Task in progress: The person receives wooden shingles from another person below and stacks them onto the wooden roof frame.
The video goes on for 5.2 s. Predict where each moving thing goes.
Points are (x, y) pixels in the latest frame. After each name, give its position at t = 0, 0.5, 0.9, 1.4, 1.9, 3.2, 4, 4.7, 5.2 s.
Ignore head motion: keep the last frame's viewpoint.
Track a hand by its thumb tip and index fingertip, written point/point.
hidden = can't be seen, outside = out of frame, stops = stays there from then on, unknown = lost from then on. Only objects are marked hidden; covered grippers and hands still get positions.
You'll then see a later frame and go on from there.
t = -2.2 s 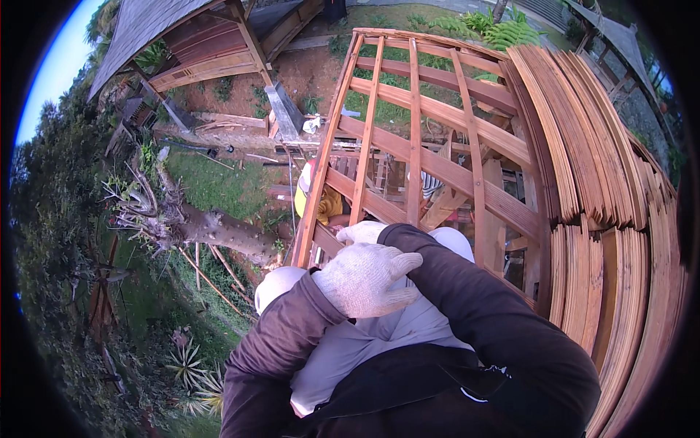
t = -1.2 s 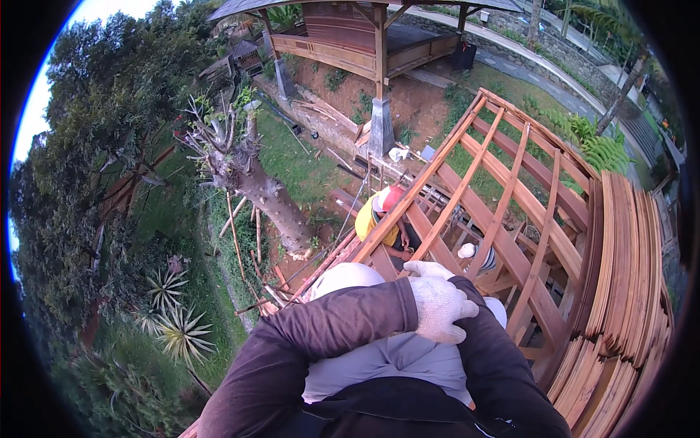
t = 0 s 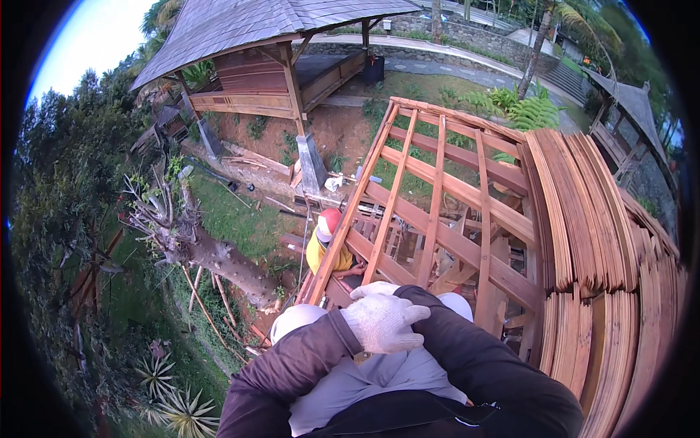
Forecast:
bundle of wooden shingles: hidden hidden hidden hidden hidden (401, 245) (411, 237) (419, 200) (298, 170)
left hand: (417, 341)/(422, 310) (417, 337)/(428, 304) (416, 309)/(420, 272) (394, 250)/(388, 235) (358, 246)/(366, 243) (324, 240)/(335, 232) (366, 243)/(358, 222) (402, 205)/(391, 178) (228, 132)/(223, 117)
right hand: (356, 303)/(351, 304) (361, 303)/(355, 300) (365, 298)/(359, 289) (557, 206)/(572, 195) (580, 220)/(596, 215) (415, 227)/(433, 223) (422, 234)/(436, 218) (432, 214)/(479, 128) (396, 260)/(413, 191)

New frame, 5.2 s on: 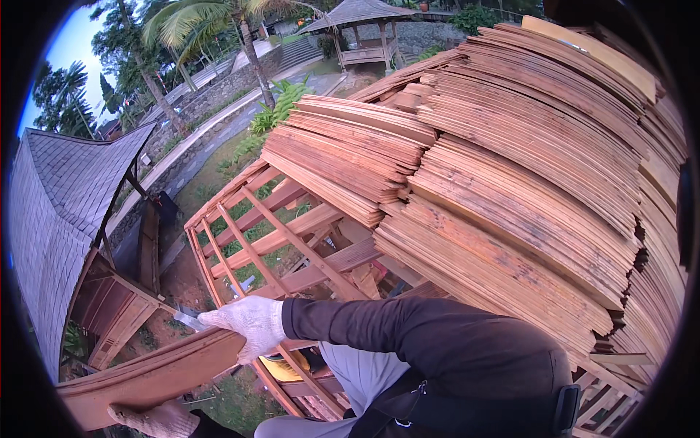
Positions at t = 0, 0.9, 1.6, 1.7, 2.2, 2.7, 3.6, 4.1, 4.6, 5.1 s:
bundle of wooden shingles: (159, 373) (557, 72) (678, 182) (676, 198) hidden hidden hidden hidden hidden hidden
left hand: (121, 388)/(113, 380) (204, 324)/(209, 328) (218, 333)/(218, 334) (219, 321)/(218, 321) (216, 352)/(216, 352) (256, 369)/(248, 368) (265, 360)/(256, 357) (301, 393)/(295, 378) (304, 390)/(303, 378) (327, 393)/(321, 382)
right hand: (251, 357)/(210, 316) (567, 47)/(561, 46) unknown

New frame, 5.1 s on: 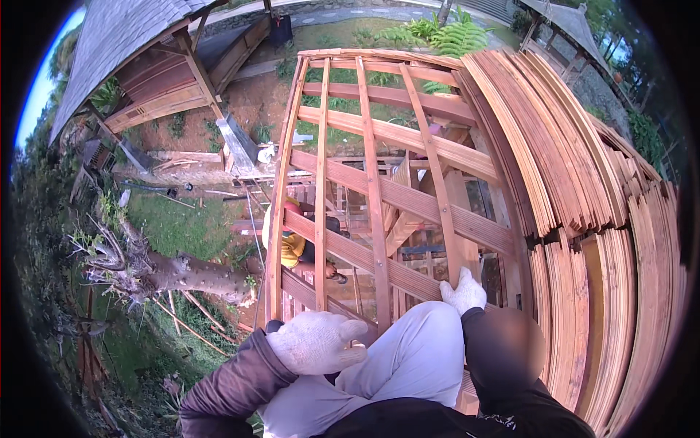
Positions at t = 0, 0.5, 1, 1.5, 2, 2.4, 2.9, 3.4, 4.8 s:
left hand: (363, 356)/(358, 333) (358, 346)/(353, 313) (429, 280)/(419, 257) (404, 296)/(391, 281) (348, 234)/(337, 220) (367, 234)/(364, 221) (247, 214)/(259, 207) (276, 213)/(282, 204) (373, 239)/(344, 197)
right hand: (445, 283)/(461, 273) (436, 276)/(452, 270) (441, 276)/(456, 269) (450, 266)/(470, 246) (355, 264)/(365, 248) (353, 279)/(360, 263) (355, 266)/(365, 250) (379, 235)/(394, 224) (383, 249)/(408, 213)

